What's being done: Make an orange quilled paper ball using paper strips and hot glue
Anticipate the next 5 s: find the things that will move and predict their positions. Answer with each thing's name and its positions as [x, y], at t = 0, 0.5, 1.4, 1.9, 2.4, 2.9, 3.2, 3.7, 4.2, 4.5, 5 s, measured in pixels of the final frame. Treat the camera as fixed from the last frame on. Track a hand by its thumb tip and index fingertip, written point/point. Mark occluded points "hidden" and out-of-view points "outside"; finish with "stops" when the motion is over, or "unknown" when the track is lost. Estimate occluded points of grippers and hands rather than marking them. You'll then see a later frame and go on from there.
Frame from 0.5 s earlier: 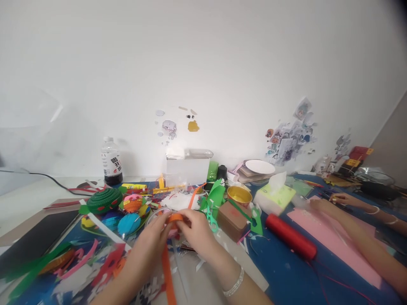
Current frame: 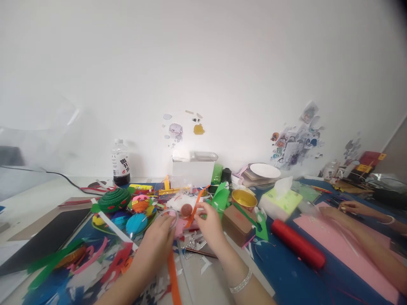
thin white tape roll: [167, 219] [174, 221] [185, 213] [191, 218] [191, 220] [184, 225] [188, 223] [179, 222] [192, 202] [190, 210] [185, 213]
left hand: [173, 227]/[176, 218] [171, 224]/[177, 226] [183, 226]/[186, 226] [183, 233]/[185, 231] [183, 233]/[185, 234] [192, 242]/[178, 242] [190, 238]/[185, 243] [190, 239]/[182, 228] [185, 249]/[184, 215] [183, 226]/[186, 217] [185, 229]/[185, 228]
right hand: [198, 216]/[195, 206] [190, 225]/[183, 222] [197, 207]/[195, 215] [202, 203]/[202, 211] [202, 204]/[201, 212] [196, 206]/[195, 216] [201, 203]/[199, 216] [180, 220]/[177, 224] [187, 213]/[185, 210] [191, 209]/[187, 210] [194, 212]/[190, 215]

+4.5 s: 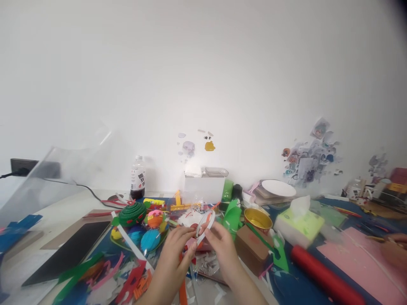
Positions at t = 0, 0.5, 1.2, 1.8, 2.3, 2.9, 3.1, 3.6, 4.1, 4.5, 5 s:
thin white tape roll: [205, 227] [201, 230] [207, 232] [204, 234] [204, 230] [200, 230] [203, 232] [210, 235] [205, 233] [202, 231] [199, 233]
left hand: [197, 245]/[200, 235] [199, 247]/[199, 247] [195, 246]/[205, 244] [202, 256]/[202, 251] [203, 265]/[199, 238] [198, 246]/[197, 240] [198, 247]/[196, 244] [198, 250]/[200, 249] [203, 260]/[199, 247] [196, 280]/[198, 244] [199, 247]/[199, 238]
right hand: [205, 227]/[202, 228] [209, 229]/[204, 233] [220, 221]/[218, 222] [217, 220]/[212, 225] [204, 231]/[200, 231] [204, 233]/[199, 234] [213, 227]/[208, 230] [222, 220]/[217, 221] [211, 227]/[205, 228] [200, 234]/[196, 231] [199, 239]/[193, 238]

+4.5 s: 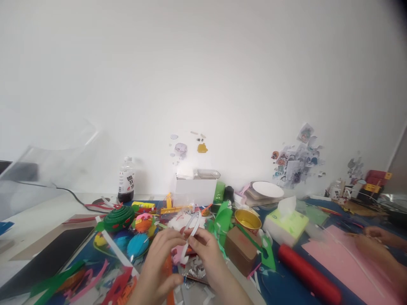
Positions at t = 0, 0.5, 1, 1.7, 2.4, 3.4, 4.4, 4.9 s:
left hand: [182, 283]/[186, 247] [188, 250]/[188, 241] [187, 252]/[196, 248] [183, 292]/[187, 243] [187, 254]/[186, 255] [187, 260]/[197, 252] [187, 250]/[189, 239] [184, 252]/[195, 248]
right hand: [189, 237]/[185, 234] [187, 241]/[182, 241] [210, 223]/[207, 224] [190, 234]/[186, 234] [192, 237]/[188, 236] [205, 226]/[200, 228] [189, 241]/[184, 238] [206, 227]/[202, 228]

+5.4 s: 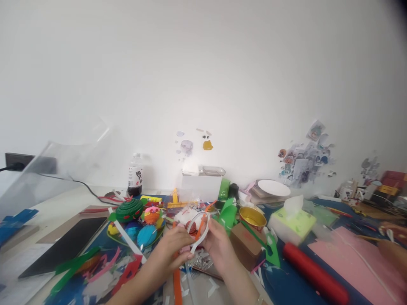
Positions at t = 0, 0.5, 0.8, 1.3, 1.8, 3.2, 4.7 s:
left hand: [196, 256]/[199, 244] [195, 258]/[195, 241] [192, 241]/[191, 252] [193, 245]/[198, 247] [192, 251]/[201, 244] unknown
right hand: [209, 220]/[202, 220] [202, 225]/[197, 223] [195, 231]/[191, 227] [207, 222]/[202, 224] [209, 219]/[204, 219] [213, 217]/[209, 216] [210, 221]/[206, 221]

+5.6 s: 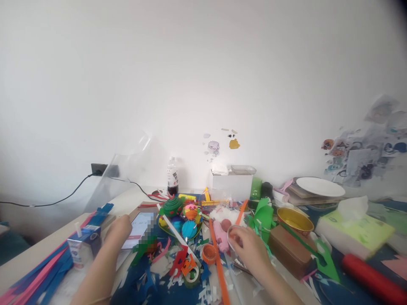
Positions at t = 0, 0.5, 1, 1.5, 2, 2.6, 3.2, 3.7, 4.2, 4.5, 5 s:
thin white tape roll: [235, 240] [235, 240] [235, 239] [234, 237] [219, 240] [214, 233] [215, 240] [213, 243] [210, 247] [210, 244] [211, 241]
right hand: [233, 237]/[231, 242] [234, 237]/[231, 243] [234, 238]/[231, 245] [232, 246]/[231, 244] [224, 244]/[220, 237] [223, 251]/[220, 241] [231, 234]/[225, 235] [234, 232]/[230, 234] [235, 235]/[229, 236] [230, 242]/[223, 242] [225, 247]/[218, 246]

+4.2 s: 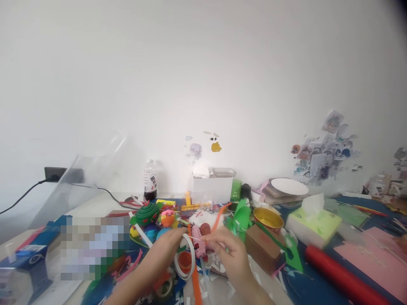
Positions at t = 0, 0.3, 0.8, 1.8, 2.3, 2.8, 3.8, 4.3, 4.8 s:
thin white tape roll: [184, 257] [185, 252] [185, 250] [184, 249] [187, 248] [187, 245] [192, 245] stops
left hand: [177, 241]/[190, 232] [180, 233]/[189, 228] [183, 230]/[186, 240] [180, 230]/[180, 243] [189, 230]/[191, 238] [192, 237]/[186, 218] [199, 251]/[187, 221] [199, 250]/[189, 222] [200, 255]/[191, 221]
right hand: [210, 240]/[204, 242] [204, 249]/[197, 249] [199, 255]/[191, 254] [198, 255]/[189, 256] [198, 261]/[191, 241] [197, 260]/[191, 235] [203, 245]/[196, 242] [210, 245]/[204, 249] [216, 241]/[211, 247]

